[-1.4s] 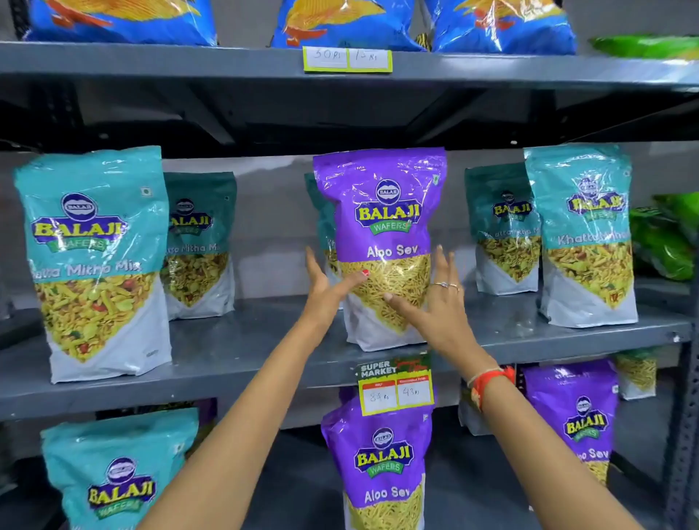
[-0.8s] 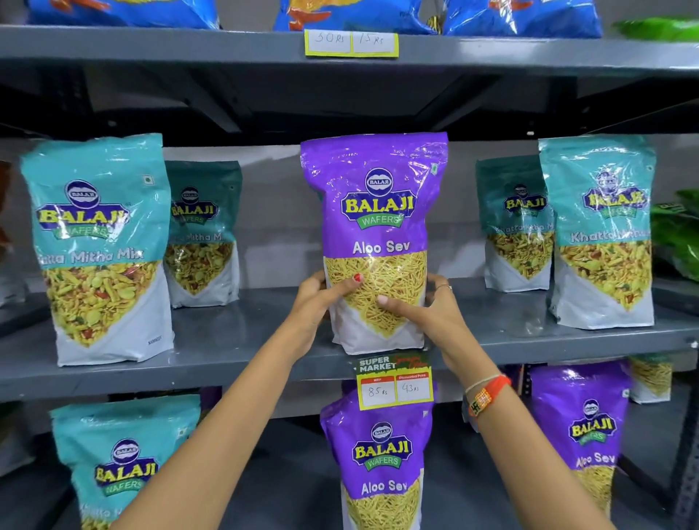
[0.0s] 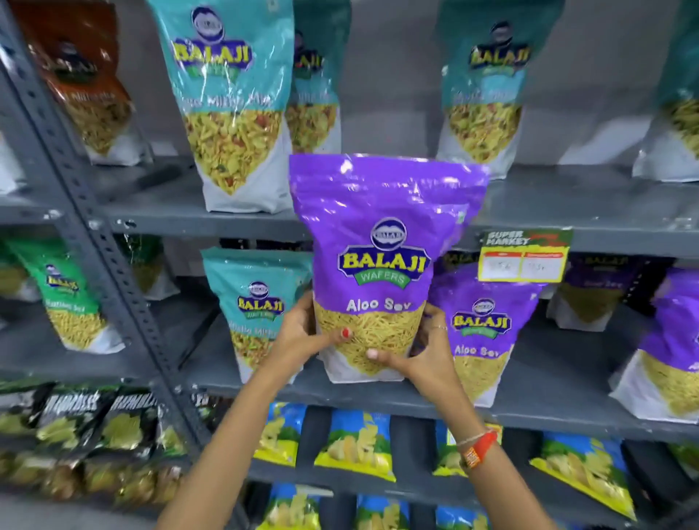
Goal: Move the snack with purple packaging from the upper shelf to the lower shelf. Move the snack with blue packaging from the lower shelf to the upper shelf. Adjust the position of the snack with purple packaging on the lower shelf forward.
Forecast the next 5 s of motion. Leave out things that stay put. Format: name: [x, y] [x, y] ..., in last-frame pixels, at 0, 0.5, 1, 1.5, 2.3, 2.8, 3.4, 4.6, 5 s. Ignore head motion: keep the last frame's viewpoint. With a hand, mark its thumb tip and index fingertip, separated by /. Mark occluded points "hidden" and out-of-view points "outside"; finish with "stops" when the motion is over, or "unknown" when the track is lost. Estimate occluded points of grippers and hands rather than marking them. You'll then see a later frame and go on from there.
purple Balaji Aloo Sev pouch: [377, 268] [344, 330] [323, 333] [323, 333] [323, 333] [323, 333] [323, 333] [361, 330] [302, 326]
teal Balaji Khatta Mitha Mix pouch: [259, 313] [259, 313] [259, 313] [252, 329] [223, 338] [347, 179] [493, 131] [502, 208] [502, 208]
left hand: [354, 336]/[338, 297] [341, 377]/[328, 348] [326, 392]/[317, 366] [250, 370]/[237, 351] [220, 391]/[203, 366] [322, 254]/[313, 230] [472, 170]/[451, 162] [336, 354]/[345, 363] [277, 341]/[290, 349]
right hand: [365, 356]/[408, 310] [356, 393]/[381, 356] [341, 398]/[367, 373] [253, 387]/[288, 361] [231, 405]/[268, 364] [353, 275]/[387, 240] [492, 187]/[519, 169] [362, 374]/[377, 358] [303, 372]/[331, 358]

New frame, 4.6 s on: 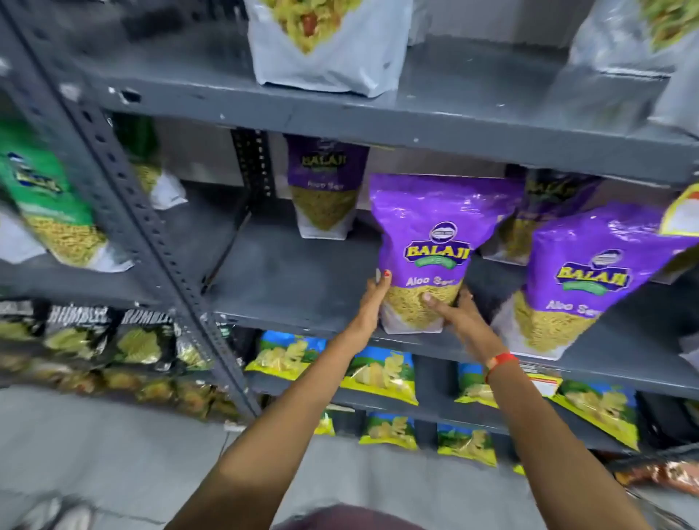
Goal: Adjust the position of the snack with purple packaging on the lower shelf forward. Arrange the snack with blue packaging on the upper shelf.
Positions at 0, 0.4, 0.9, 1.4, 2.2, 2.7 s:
purple Balaji Aloo Sev pouch: [431, 254] [355, 244] [289, 240] [282, 245] [272, 287] [272, 287]
teal Balaji Khatta Mitha Mix pouch: [682, 96] [682, 96] [682, 96] [682, 96] [682, 96] outside
left hand: [395, 279]/[391, 285] [322, 259]/[327, 266] [252, 256]/[269, 256] [242, 262]/[259, 262] [430, 216]/[427, 175] outside/[616, 5]
right hand: [419, 301]/[432, 283] [348, 295]/[376, 279] [284, 297]/[319, 277] [276, 303]/[313, 281] [505, 228]/[525, 209] outside

